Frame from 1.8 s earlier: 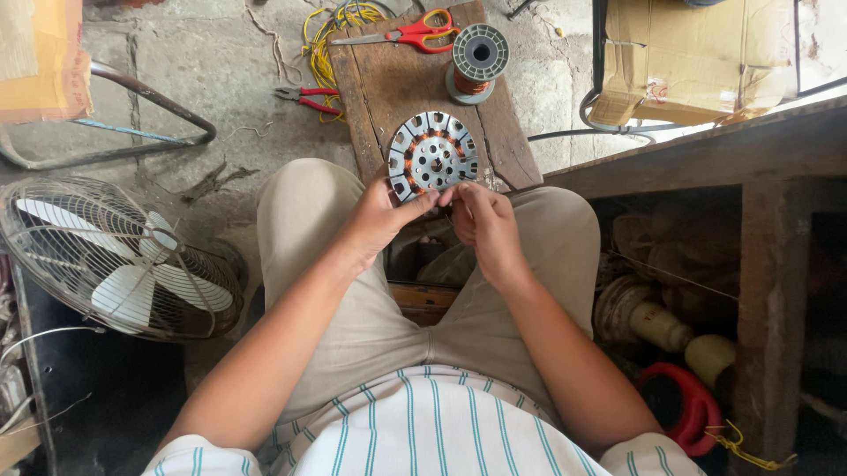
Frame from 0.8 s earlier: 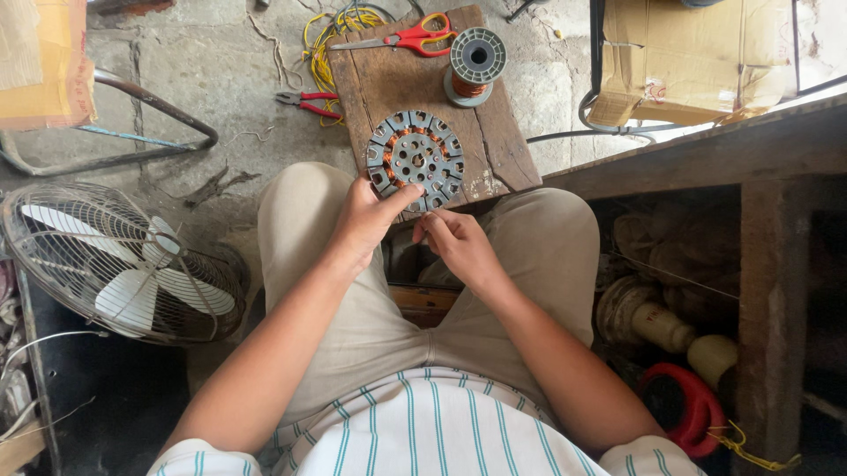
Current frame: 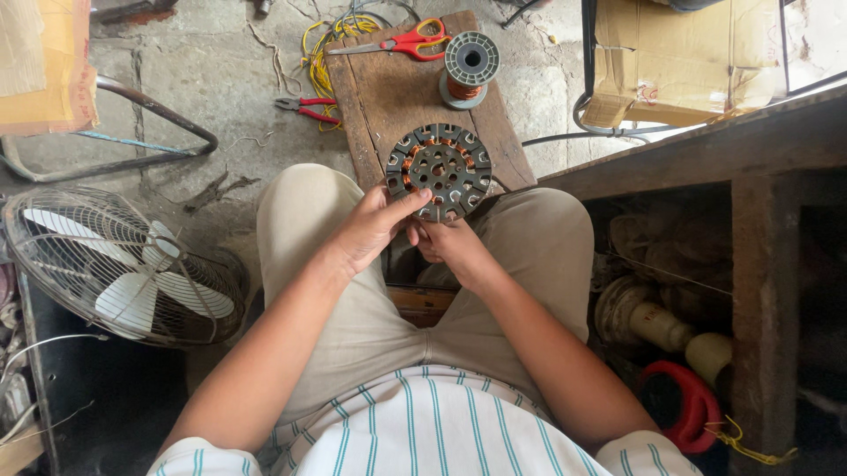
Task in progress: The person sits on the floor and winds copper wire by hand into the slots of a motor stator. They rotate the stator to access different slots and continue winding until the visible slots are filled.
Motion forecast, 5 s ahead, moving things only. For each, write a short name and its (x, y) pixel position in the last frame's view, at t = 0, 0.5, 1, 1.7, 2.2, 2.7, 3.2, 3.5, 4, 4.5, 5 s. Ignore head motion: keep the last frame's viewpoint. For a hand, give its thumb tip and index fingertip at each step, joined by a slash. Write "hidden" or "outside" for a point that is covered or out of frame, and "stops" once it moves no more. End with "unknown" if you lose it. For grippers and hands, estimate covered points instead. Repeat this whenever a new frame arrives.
round motor stator with copper windings: (438, 171) (438, 161) (429, 158) (426, 160) (405, 156) (402, 154) (399, 155) (397, 153) (400, 156) (418, 160) (417, 157)
left hand: (424, 195)/(431, 189) (421, 191)/(424, 185) (416, 187)/(422, 179) (423, 192)/(422, 178) (397, 180)/(399, 164) (407, 186)/(404, 164) (408, 187)/(400, 158) (406, 187)/(401, 159) (407, 189)/(403, 161) (411, 183)/(415, 179) (411, 180)/(415, 179)
right hand: (416, 213)/(419, 239) (409, 217)/(400, 241) (424, 219)/(419, 240) (456, 189)/(431, 209) (455, 184)/(446, 203) (448, 187)/(444, 207) (439, 195)/(437, 209) (439, 195)/(438, 213) (429, 207)/(428, 220) (418, 209)/(410, 228) (412, 221)/(399, 229)

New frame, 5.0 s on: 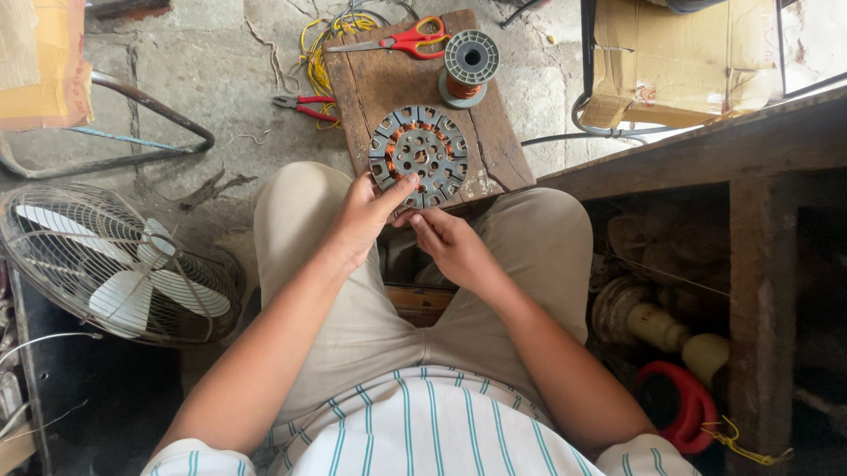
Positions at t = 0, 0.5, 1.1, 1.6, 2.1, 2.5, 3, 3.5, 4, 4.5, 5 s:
left hand: (412, 179)/(416, 178) (415, 182)/(415, 166) (415, 185)/(415, 169) (415, 186)/(416, 172) (415, 187)/(417, 173) (421, 199)/(414, 168) (416, 196)/(408, 166) (416, 197)/(417, 180) (419, 192)/(420, 180) (412, 185)/(410, 164) (408, 181)/(412, 174)
right hand: (413, 220)/(400, 228) (431, 220)/(421, 230) (434, 226)/(429, 236) (427, 221)/(415, 226) (455, 187)/(434, 198) (452, 191)/(439, 206) (440, 216)/(434, 237) (425, 212)/(413, 222) (408, 220)/(406, 243) (408, 234)/(394, 234) (407, 240)/(392, 233)

